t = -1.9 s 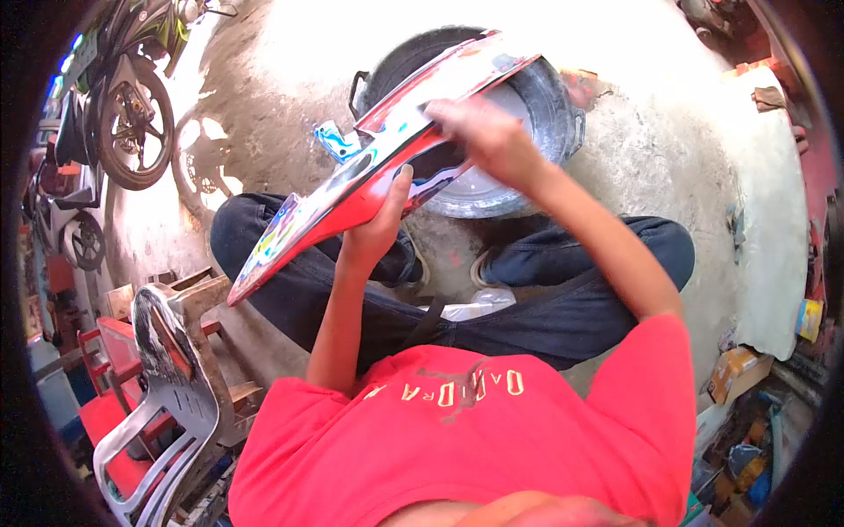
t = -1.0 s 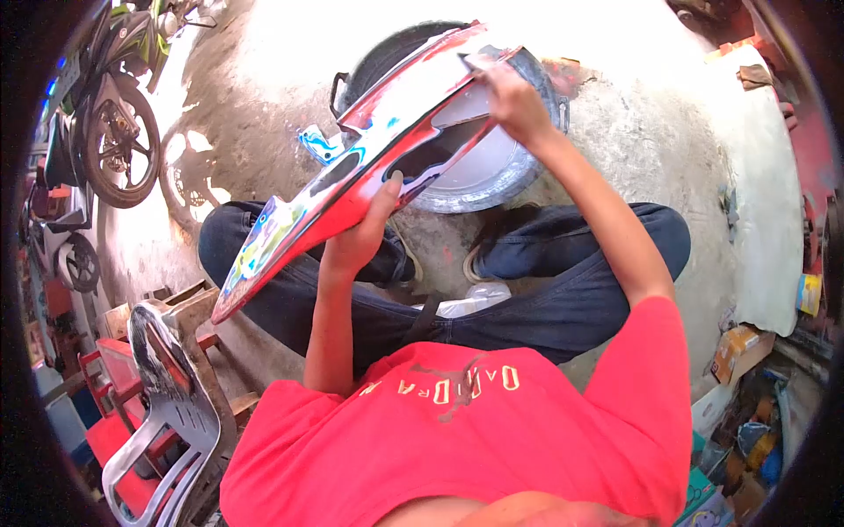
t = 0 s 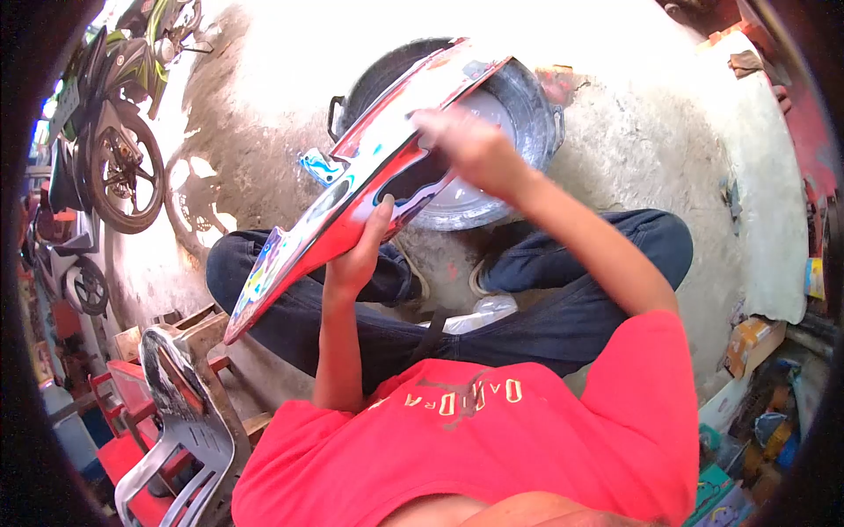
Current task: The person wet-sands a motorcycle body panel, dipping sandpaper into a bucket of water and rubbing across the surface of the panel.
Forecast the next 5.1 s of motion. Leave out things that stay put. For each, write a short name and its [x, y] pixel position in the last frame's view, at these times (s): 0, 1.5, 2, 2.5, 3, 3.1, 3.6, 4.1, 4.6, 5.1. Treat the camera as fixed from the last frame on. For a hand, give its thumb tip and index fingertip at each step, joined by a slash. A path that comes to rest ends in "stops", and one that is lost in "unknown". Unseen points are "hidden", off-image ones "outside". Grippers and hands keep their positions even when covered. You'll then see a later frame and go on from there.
red and white multicolored motorcycle panel: [372, 173] [400, 206] [388, 195] [373, 200] [370, 198] [370, 197] [377, 199] [405, 206] [399, 205] [393, 202]
dark piece of sandpaper: [414, 120] hidden [454, 101] [436, 115] [418, 131] [441, 106] [381, 175] [429, 130] [469, 97] [451, 102]
left hand: [384, 208]/[383, 193] [425, 233]/[418, 218] [419, 226]/[411, 207] [414, 222]/[408, 205] [406, 215]/[401, 199] [407, 216]/[401, 200] [418, 230]/[411, 214] [430, 236]/[423, 221] stops
right hand: [452, 139]/[425, 114] [443, 160]/[414, 138] [458, 135]/[437, 110] [420, 204]/[391, 181] [443, 157]/[418, 135] [450, 142]/[428, 119] [429, 182]/[396, 163] [452, 138]/[431, 117] [467, 129]/[454, 99] [439, 164]/[411, 141]

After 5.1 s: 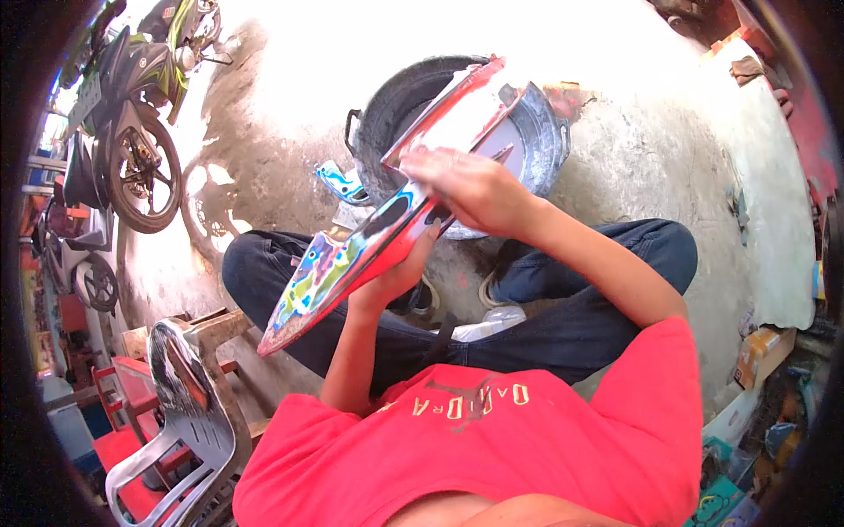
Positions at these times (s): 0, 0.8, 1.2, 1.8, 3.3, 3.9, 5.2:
red and white multicolored motorcycle panel: [406, 203] [397, 208] [382, 205] [389, 213] [403, 216] [391, 213] [361, 196]
dark piece of sandpaper: [461, 111] [431, 119] [422, 100] [479, 74] [482, 81] [430, 118] hidden
left hand: [436, 236]/[431, 220] [408, 248]/[406, 231] [393, 244]/[386, 226] [402, 246]/[395, 229] [414, 256]/[408, 235] [406, 248]/[399, 229] [377, 222]/[366, 201]
right hand: [449, 167]/[423, 145] [470, 132]/[446, 114] [457, 116]/[437, 95] [477, 104]/[468, 84] [487, 108]/[484, 94] [468, 124]/[445, 101] [529, 137]/[530, 141]

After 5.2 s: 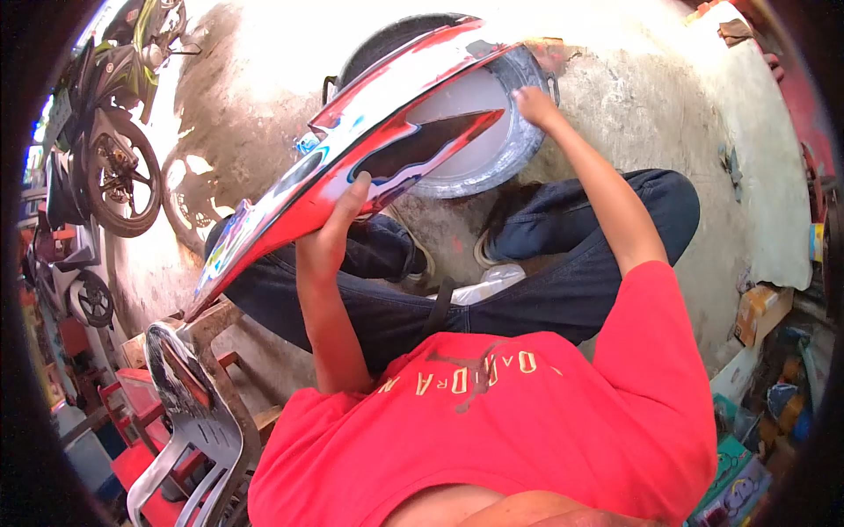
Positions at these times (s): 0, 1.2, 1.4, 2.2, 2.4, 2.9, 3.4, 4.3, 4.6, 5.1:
red and white multicolored motorcycle panel: [343, 155] [369, 164] [374, 173] [375, 174] [389, 183] [382, 173] [392, 179] [380, 161] [379, 160] [398, 167]
dark piece of sandpaper: hidden [448, 52] [416, 68] [406, 84] [425, 67] [404, 79] [430, 65] [379, 127] [387, 118] [446, 63]
left hand: [362, 181]/[349, 161] [364, 186]/[364, 173] [368, 200]/[369, 186] [359, 206]/[362, 189] [386, 216]/[391, 204] [377, 203]/[383, 198] [386, 211]/[386, 202] [403, 191]/[398, 175] [407, 190]/[392, 166] [413, 184]/[403, 168]
right hand: [516, 90]/[517, 95] [466, 67]/[453, 53] [452, 82]/[433, 66] [442, 91]/[421, 74] [454, 77]/[434, 62] [434, 101]/[410, 79] [445, 101]/[429, 67] [423, 142]/[393, 121] [434, 137]/[403, 106] [458, 102]/[437, 73]

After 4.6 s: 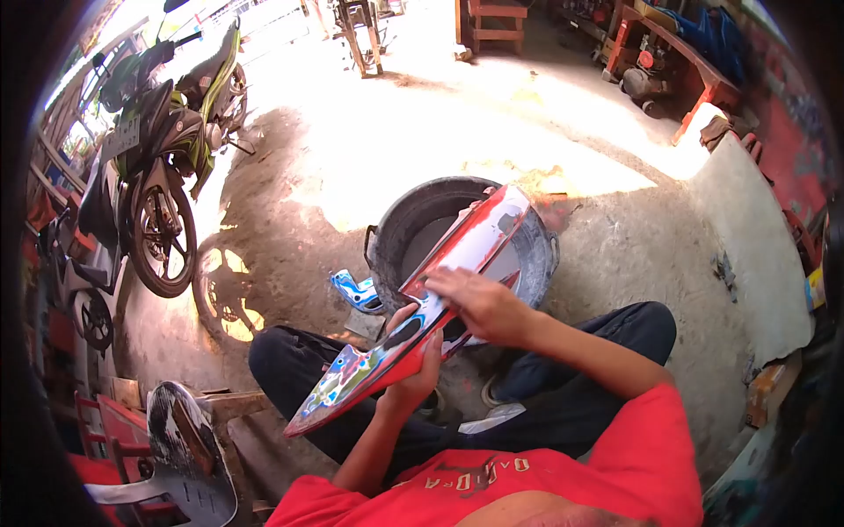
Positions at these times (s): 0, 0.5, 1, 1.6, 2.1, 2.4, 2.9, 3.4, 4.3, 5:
red and white multicolored motorcycle panel: [419, 312] [432, 319] [426, 327] [430, 325] [432, 323] [433, 326] [430, 322] [422, 317] [432, 317] [430, 321]
dark piece of sandpaper: [427, 281] [472, 240] hidden hidden [476, 245] [484, 242] [496, 237] [443, 294] [487, 253] [483, 247]
left hand: [438, 336]/[429, 318] [442, 333]/[436, 320] [443, 335]/[437, 323] [448, 338]/[446, 334] [450, 347]/[443, 337] [447, 348]/[439, 336] [440, 347]/[417, 325] [430, 340]/[406, 322] [431, 335]/[408, 317] [439, 343]/[418, 323]
right hand: [459, 298]/[440, 274] [478, 271]/[465, 248] [461, 302]/[441, 284] [463, 294]/[444, 280] [483, 271]/[470, 249] [478, 282]/[460, 268] [497, 259]/[484, 239] [480, 297]/[462, 281] [474, 281]/[479, 247] [466, 295]/[472, 245]

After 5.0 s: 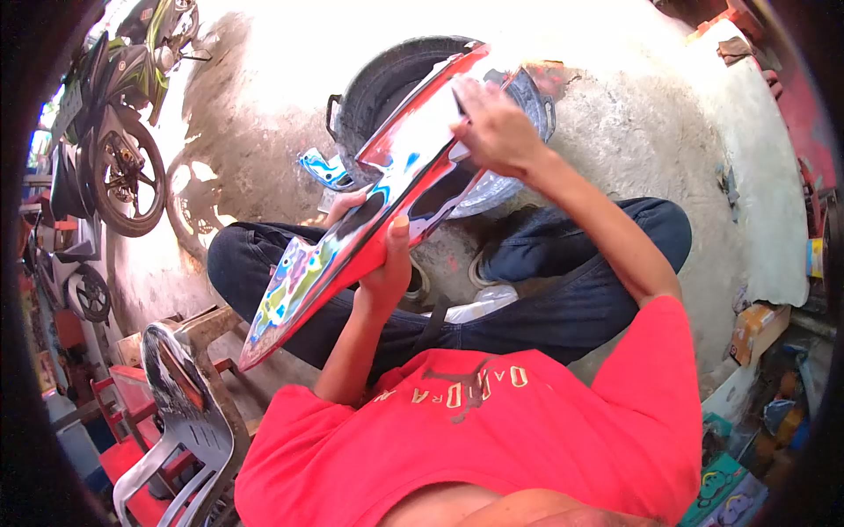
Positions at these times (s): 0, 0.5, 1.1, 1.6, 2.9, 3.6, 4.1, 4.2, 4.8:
red and white multicolored motorcycle panel: [389, 192] [386, 202] [393, 198] [387, 206] [382, 198] [384, 198] [374, 202] [384, 198] [385, 197]
dark piece of sandpaper: [459, 99] [398, 144] hidden hidden [486, 93] [497, 74] [407, 180] [442, 116] [471, 88]
right hand: [438, 158]/[444, 97] [420, 227]/[401, 140] [434, 168]/[426, 107] [426, 227]/[400, 147] [491, 87]/[481, 73] [494, 83]/[489, 71] [449, 159]/[415, 140] [466, 132]/[434, 114] [474, 79]/[465, 70]

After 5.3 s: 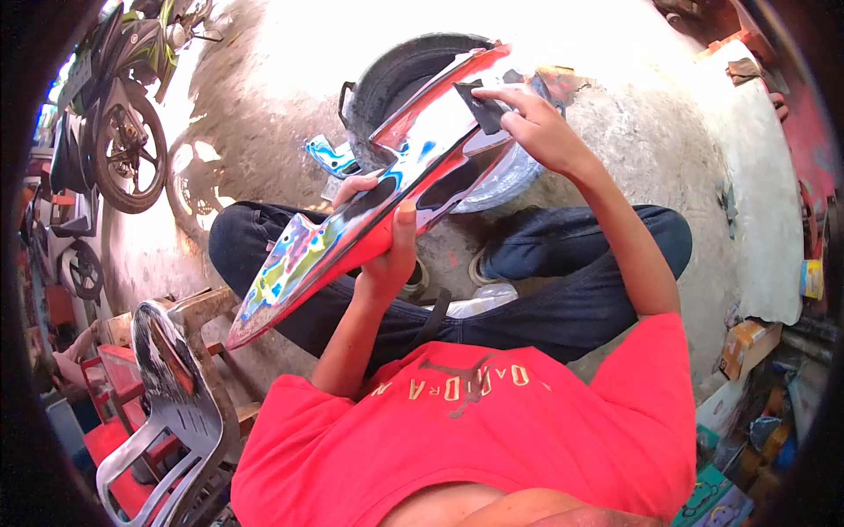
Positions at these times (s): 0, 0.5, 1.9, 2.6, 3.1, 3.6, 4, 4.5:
dark piece of sandpaper: [484, 105] [476, 106] [426, 139] [445, 128] [473, 109] [426, 169] [425, 149] [487, 91]
left hand: [408, 206]/[383, 181] [401, 200]/[366, 178] [420, 214]/[386, 185] [414, 215]/[378, 184] [406, 215]/[375, 187] [372, 202]/[360, 181] [363, 201]/[352, 180] [375, 208]/[360, 187]
right hand: [504, 119]/[480, 92] [500, 127]/[478, 109] [458, 148]/[433, 123] [469, 131]/[448, 107] [483, 122]/[470, 100] [456, 164]/[434, 140] [465, 151]/[443, 130] [481, 112]/[471, 86]

